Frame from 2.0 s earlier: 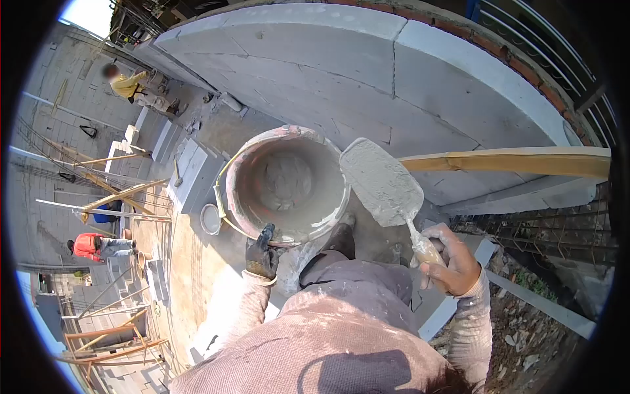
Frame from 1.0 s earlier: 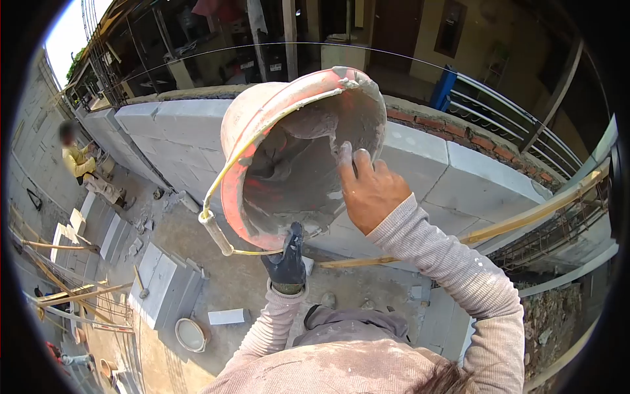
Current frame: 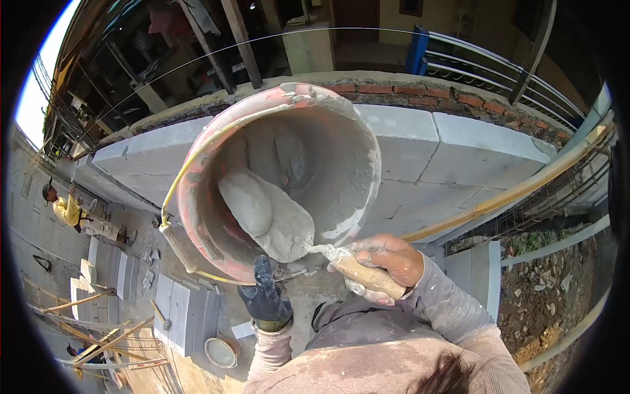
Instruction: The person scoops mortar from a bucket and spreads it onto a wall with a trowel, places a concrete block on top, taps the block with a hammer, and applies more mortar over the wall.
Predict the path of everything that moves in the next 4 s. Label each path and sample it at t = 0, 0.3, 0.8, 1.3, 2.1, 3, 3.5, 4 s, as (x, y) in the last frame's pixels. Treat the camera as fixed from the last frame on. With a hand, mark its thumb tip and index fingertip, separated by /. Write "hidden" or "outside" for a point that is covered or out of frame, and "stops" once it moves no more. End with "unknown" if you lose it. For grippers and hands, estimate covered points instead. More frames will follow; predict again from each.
pink mortar bucket with yellow handle: (280, 182) (258, 178) (258, 200) (277, 196) (287, 253) (304, 257) (308, 251) (311, 252)
trowel with wooden handle: (290, 231) (441, 177) (527, 144) (510, 146) (515, 155) (501, 155) (528, 143) (524, 146)
left hand: (276, 280)/(261, 258) (250, 257)/(225, 242) (241, 266)/(220, 239) (243, 268)/(228, 240) (263, 291)/(257, 274) (273, 282)/(275, 273) (281, 283)/(281, 273) (281, 270)/(286, 266)
right hand: (364, 252)/(339, 266) (497, 237)/(459, 231) (527, 151)/(519, 141) (506, 160)/(499, 145) (509, 167)/(510, 177) (516, 174)/(519, 184) (533, 154)/(537, 155) (527, 154)/(527, 145)

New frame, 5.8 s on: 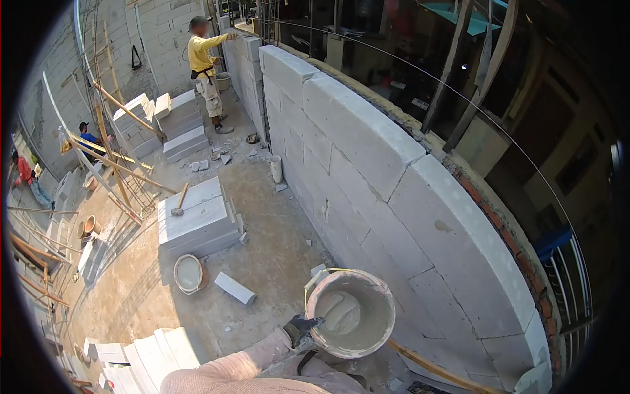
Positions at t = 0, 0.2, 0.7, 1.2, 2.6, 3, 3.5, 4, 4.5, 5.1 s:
pink mortar bucket with yellow handle: (350, 313) (353, 316) (380, 361) outside (383, 318) (381, 317) (385, 326) (392, 332) (381, 330) (382, 319)
trowel with wooden handle: hidden (504, 390) (407, 382) outside (546, 356) (543, 350) (527, 356) (514, 388) (544, 365) (535, 338)
left hand: (322, 317)/(322, 312) (324, 320)/(323, 314) (341, 377)/(342, 368) outside (356, 307)/(362, 304) (355, 307)/(357, 304) (361, 316)/(365, 311) (371, 326)/(375, 323) (360, 320)/(366, 314) (362, 308)/(368, 304)
right hand: (513, 391)/outside outside outside outside (540, 362)/(544, 354) (529, 360)/(536, 350) (505, 371)/(500, 371) outside unknown

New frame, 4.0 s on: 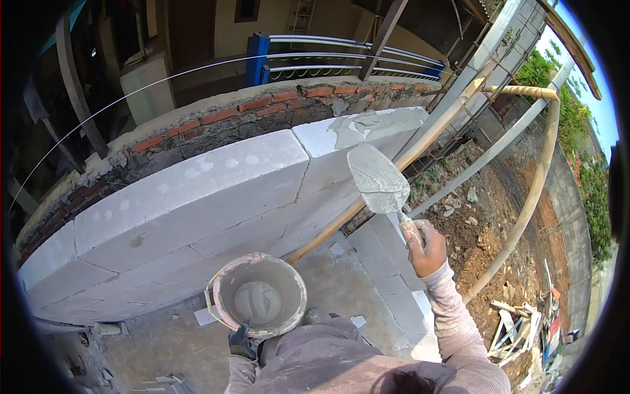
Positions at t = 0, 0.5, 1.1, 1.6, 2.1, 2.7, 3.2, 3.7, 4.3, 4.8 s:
pink mortar bucket with yellow handle: (258, 295) (256, 300) (245, 296) (257, 295) (271, 292) (269, 292) (286, 284) (309, 281) (318, 277) (332, 271)
trowel with wooden handle: (385, 189) (383, 131) (328, 150) (289, 175) (327, 149) (344, 180) (361, 269) (318, 284) (332, 268) (334, 284)
left hand: (246, 321)/(244, 311) (241, 322)/(237, 311) (229, 317)/(227, 306) (238, 313)/(237, 303) (250, 305)/(248, 298) (250, 307)/(249, 298) (262, 307)/(261, 298) (281, 311)/(282, 302) (291, 315)/(293, 307) (296, 309)/(304, 302)
right hand: (410, 229)/(412, 223) (419, 150)/(420, 137) (378, 177)/(377, 152) (340, 219)/(334, 188) (344, 203)/(355, 185) (343, 226)/(335, 224) (376, 303)/(381, 292) (343, 310)/(351, 303) (333, 290)/(343, 284) (362, 309)/(361, 291)

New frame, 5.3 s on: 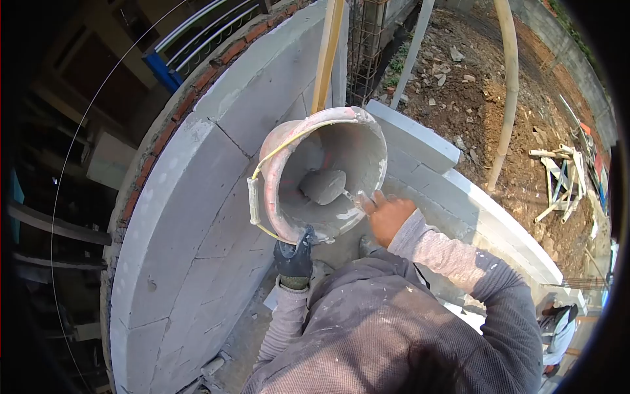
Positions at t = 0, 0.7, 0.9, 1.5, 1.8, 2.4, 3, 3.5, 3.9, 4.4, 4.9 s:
pink mortar bucket with yellow handle: (323, 174) (324, 168) (328, 173) (280, 238) (279, 250) (278, 261) (282, 262) (279, 263) (278, 266) (277, 265) (272, 267)
trowel with wooden handle: (330, 188) (360, 164) (339, 190) (294, 207) (237, 51) (287, 6) (263, 39) (271, 42) (271, 35) (262, 72) (264, 48)
left hand: (307, 236)/(309, 224) (306, 230)/(310, 217) (307, 232)/(313, 219) (272, 272)/(265, 267) (268, 280)/(264, 280) (265, 294)/(267, 289) (270, 293)/(268, 290) (265, 291)/(260, 289) (268, 294)/(263, 294) (270, 289)/(262, 282) (266, 291)/(257, 282)
right hand: (380, 217)/(366, 194) (392, 193)/(396, 182) (371, 206)/(379, 206) (326, 230)/(319, 232) (259, 66)/(247, 72) (294, 1)/(288, 2) (263, 36)/(253, 41) (271, 42)/(263, 46) (289, 36)/(292, 50) (287, 89)/(305, 81) (293, 47)/(314, 46)

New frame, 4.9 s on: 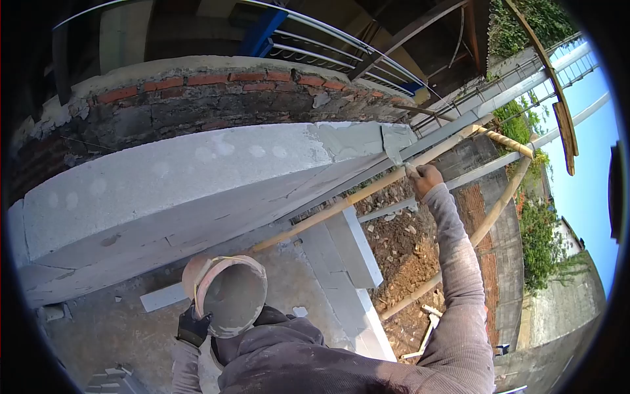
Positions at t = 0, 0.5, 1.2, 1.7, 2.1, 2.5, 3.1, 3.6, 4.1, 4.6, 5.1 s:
pink mortar bucket with yellow handle: (227, 295) (224, 293) (223, 295) (226, 298) (220, 299) (226, 293) (216, 308) (255, 363) outside outside outside
trowel with wooden handle: (396, 151) (382, 154) (372, 206) (349, 154) (329, 184) (349, 240) (260, 307) outside stops
left hand: (209, 314)/(200, 298) (209, 312)/(198, 298) (206, 314)/(195, 297) (210, 314)/(197, 298) (204, 319)/(192, 305) (209, 310)/(197, 296) (210, 336)/(202, 331) (270, 383)/(262, 382) outside outside outside
right hand: (408, 169)/(412, 178) (407, 178)/(412, 177) (396, 251)/(402, 240) (334, 202)/(348, 194) (329, 235)/(344, 215) (345, 286)/(356, 269) (291, 329)/(284, 319) (317, 348)/(304, 339) (303, 334)/(302, 331) (260, 366)/(252, 357) (170, 308)/(152, 293)

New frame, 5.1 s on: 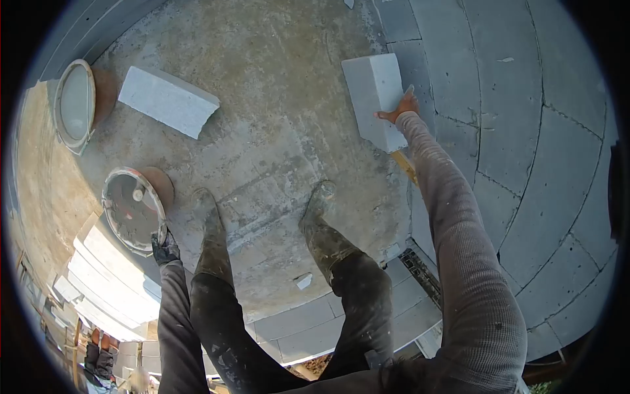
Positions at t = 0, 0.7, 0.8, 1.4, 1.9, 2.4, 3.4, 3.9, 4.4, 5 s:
pink mortar bucket with yellow handle: (137, 208) (131, 257) (131, 257) (131, 257) hidden hidden hidden hidden hidden hidden
white concrete block with broken end: (375, 100) (407, 346) (391, 363) outside hidden hidden hidden (539, 383) (540, 372) (536, 370)
left hand: (151, 232)/(157, 224) outside/(293, 357) outside/(387, 393) unknown
right hand: (377, 113)/(407, 85) (461, 359)/(442, 340) (436, 380)/(423, 365) outside unknown

